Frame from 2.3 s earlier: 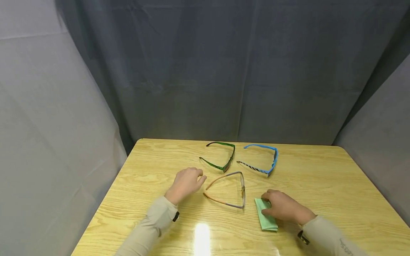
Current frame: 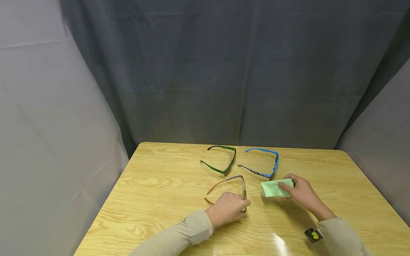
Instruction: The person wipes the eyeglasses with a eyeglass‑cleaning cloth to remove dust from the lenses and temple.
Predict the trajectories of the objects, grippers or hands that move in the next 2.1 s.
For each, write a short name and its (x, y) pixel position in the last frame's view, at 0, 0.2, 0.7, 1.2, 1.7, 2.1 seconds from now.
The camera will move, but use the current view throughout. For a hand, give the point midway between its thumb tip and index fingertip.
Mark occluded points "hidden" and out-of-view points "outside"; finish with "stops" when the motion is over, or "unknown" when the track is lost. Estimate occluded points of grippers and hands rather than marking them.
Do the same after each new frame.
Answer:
gray eyeglasses with orange temples: (236, 189) (236, 189) (235, 189) (232, 185) (234, 189) (235, 180)
left hand: (250, 210) (251, 209) (248, 206) (244, 198) (236, 186) (233, 180)

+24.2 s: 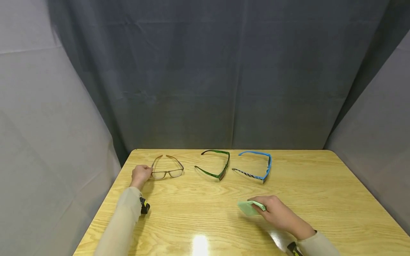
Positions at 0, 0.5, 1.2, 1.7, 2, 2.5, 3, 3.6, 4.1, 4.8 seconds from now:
light green cleaning cloth: (250, 207) (252, 208) (256, 207) (256, 206) (257, 206) (257, 206) (256, 205) (254, 206) (255, 205) (258, 197)
left hand: (160, 169) (158, 169) (167, 158) (208, 166) (221, 174) (223, 179) (223, 180) (220, 172) (218, 163) (217, 164)

